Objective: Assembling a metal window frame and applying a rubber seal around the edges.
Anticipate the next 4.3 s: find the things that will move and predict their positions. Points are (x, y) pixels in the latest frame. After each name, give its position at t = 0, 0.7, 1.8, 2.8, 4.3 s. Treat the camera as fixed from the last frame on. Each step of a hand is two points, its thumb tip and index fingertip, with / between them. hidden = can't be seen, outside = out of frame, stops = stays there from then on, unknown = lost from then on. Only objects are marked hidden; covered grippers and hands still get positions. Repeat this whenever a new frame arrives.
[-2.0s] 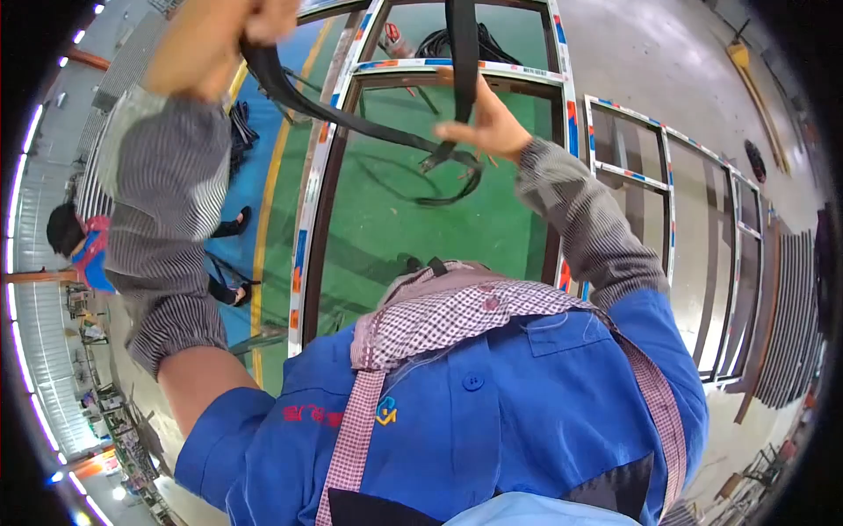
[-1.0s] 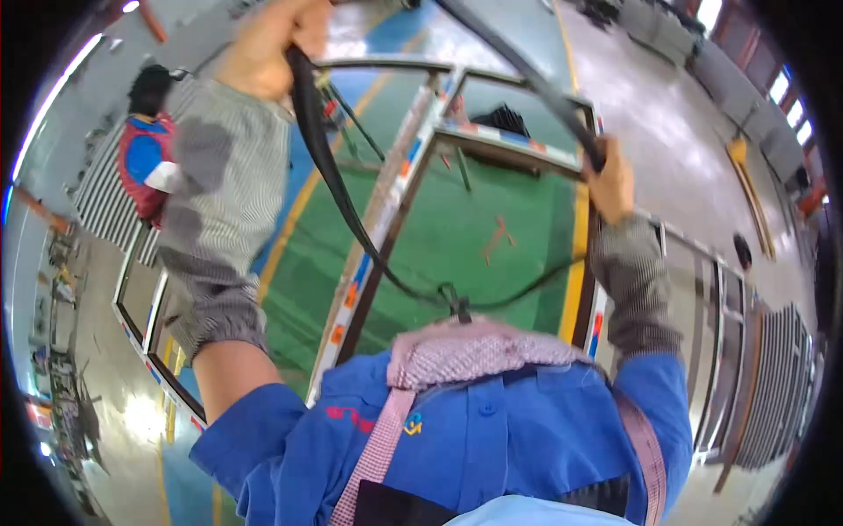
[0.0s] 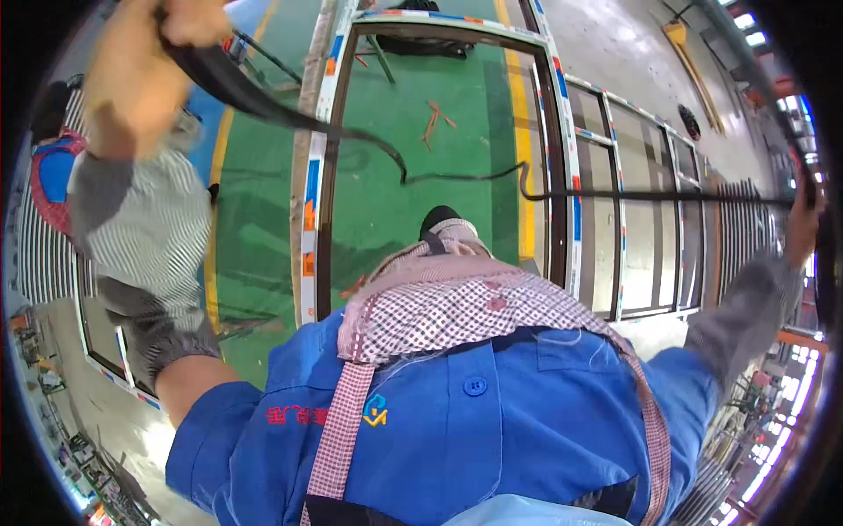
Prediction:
black rubber seal strip: (310, 125) (387, 4) (390, 39) (411, 43) (364, 46)
right hand: (799, 179)/(806, 172) (531, 130)/(525, 119) (469, 46)/(474, 55) (472, 53)/(474, 62) (395, 38)/(391, 19)

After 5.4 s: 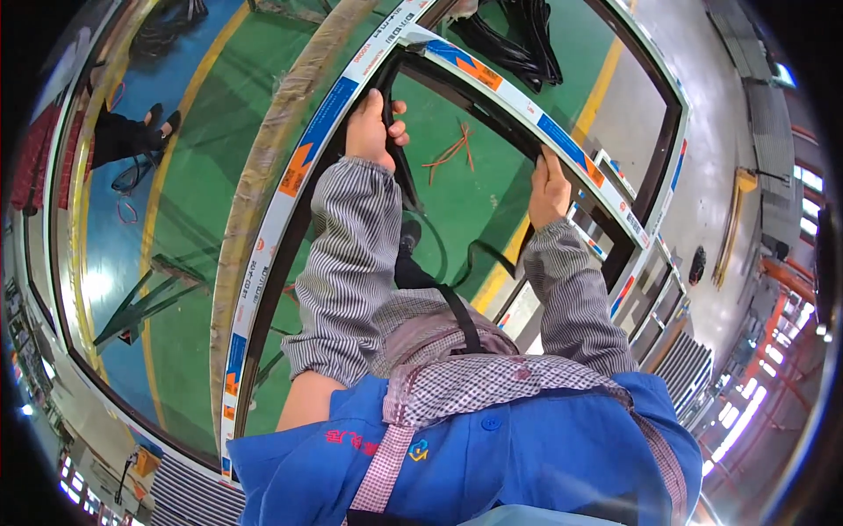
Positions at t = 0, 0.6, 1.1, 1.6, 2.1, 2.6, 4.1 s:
black rubber seal strip: (428, 76) (440, 85) (436, 80) (399, 70) (399, 75) (399, 71) (417, 191)
left hand: (371, 89)/(388, 97) (370, 123)/(387, 129) (364, 83)/(383, 92) (370, 91)/(396, 93) (393, 98)/(408, 96) (394, 87)/(407, 85) (394, 92)/(407, 104)
right hand: (537, 162)/(541, 147) (530, 162)/(532, 146) (522, 182)/(520, 163) (445, 81)/(458, 46) (438, 68)/(457, 48) (424, 55)/(442, 38) (434, 204)/(427, 207)

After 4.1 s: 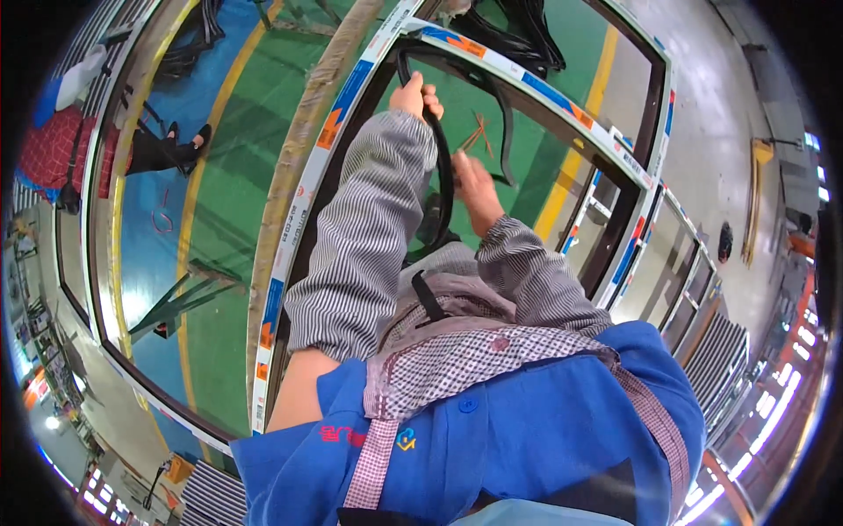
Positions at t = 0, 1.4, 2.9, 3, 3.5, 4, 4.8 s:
black rubber seal strip: (441, 151) (442, 63) (437, 57) (428, 57) (410, 57) (417, 56) (454, 114)
left hand: (416, 72)/(427, 82) (410, 102)/(427, 102) (398, 77)/(417, 76) (395, 80)/(412, 79) (405, 80)/(401, 74) (417, 75)/(411, 65) (410, 55)/(424, 64)
right hand: (456, 159)/(451, 167) (536, 115)/(532, 106) (532, 123)/(535, 104) (539, 129)/(543, 108) (437, 53)/(452, 28) (441, 46)/(458, 33) (458, 165)/(451, 161)

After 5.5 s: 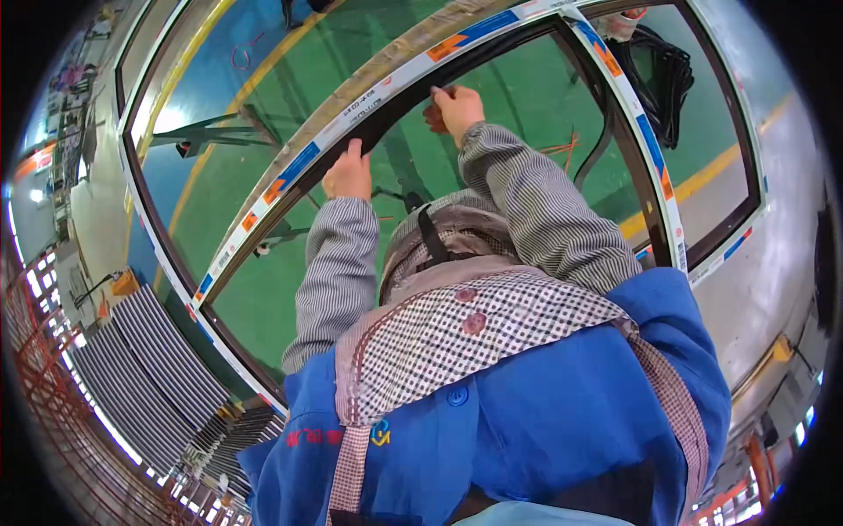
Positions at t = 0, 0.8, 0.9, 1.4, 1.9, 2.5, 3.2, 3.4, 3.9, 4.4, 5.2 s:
black rubber seal strip: (398, 108) (403, 109) (395, 103) (447, 91) (440, 84) (416, 111) (415, 129) (415, 132) (414, 144) (413, 148) (353, 280)
left hand: (376, 154)/(364, 143) (377, 147)/(363, 135) (390, 138)/(374, 123) (416, 89)/(413, 67) (423, 84)/(412, 54) unknown
right hand: (438, 89)/(438, 100) (441, 81)/(443, 83) (438, 75)/(439, 76) (456, 99)/(455, 82) (451, 83)/(430, 54) (447, 85)/(434, 65) (464, 73)/(454, 65) (468, 61)/(452, 46) (486, 71)/(468, 47) (479, 70)/(458, 41) (318, 307)/(314, 293)

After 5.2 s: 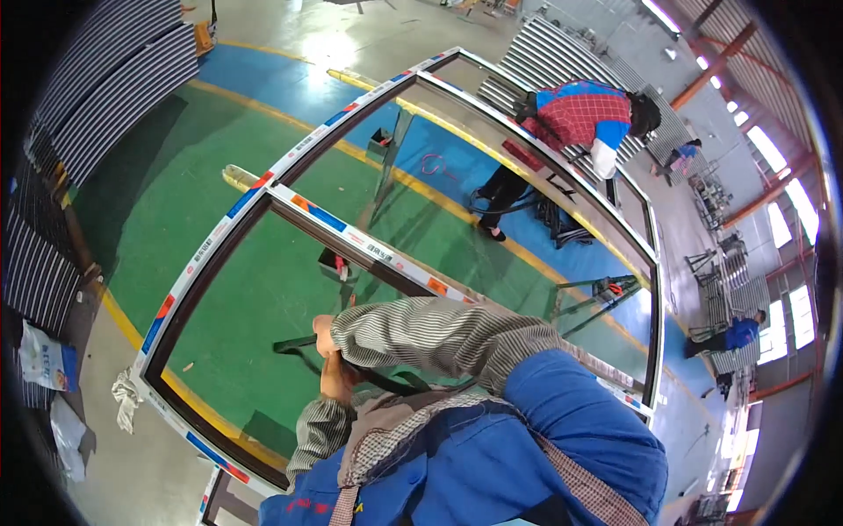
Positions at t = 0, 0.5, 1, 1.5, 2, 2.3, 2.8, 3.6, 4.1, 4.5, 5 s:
black rubber seal strip: (369, 375) (292, 246) (268, 203) (283, 205) (290, 217) (295, 216) (295, 217) (270, 216) stops
left hand: (329, 349)/(342, 347) (303, 329)/(300, 319) (246, 247)/(256, 254) (275, 233)/(288, 245) (321, 227)/(322, 238) (320, 227)/(319, 233) (320, 225)/(320, 230) (260, 259)/(267, 253) (265, 241)/(270, 234) (260, 236)/(264, 231) (262, 236)/(264, 228)
right hand: (319, 350)/(323, 337) (356, 228)/(347, 218) (326, 252)/(329, 246) (340, 238)/(348, 243) (325, 235)/(332, 215) (337, 237)/(345, 216) (334, 236)/(336, 209) (313, 222)/(315, 196) (299, 215)/(302, 194) (291, 213)/(297, 190) (283, 207)/(290, 187)

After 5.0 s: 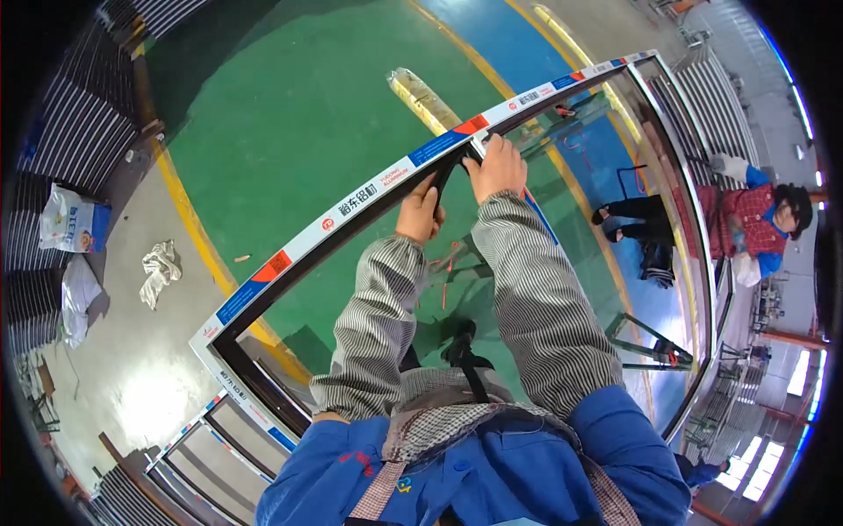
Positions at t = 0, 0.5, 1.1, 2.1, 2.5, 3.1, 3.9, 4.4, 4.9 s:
black rubber seal strip: (450, 160) (444, 161) (370, 225) (288, 272) (269, 325) (274, 320) (261, 354) (230, 330) (231, 325)
left hand: (434, 190)/(435, 175) (424, 179)/(423, 174) (345, 264)/(348, 255) (269, 305)/(261, 303) (304, 253)/(291, 218) (325, 239)/(308, 210) (324, 375)/(303, 365) (263, 342)/(238, 341) (267, 342)/(236, 342)
right hand: (472, 161)/(493, 143) (469, 157)/(490, 142) (362, 257)/(356, 269) (336, 232)/(338, 233) (343, 230)/(338, 229) (348, 221)/(323, 197) (291, 308)/(257, 329) (267, 305)/(237, 308) (232, 305)/(220, 286)

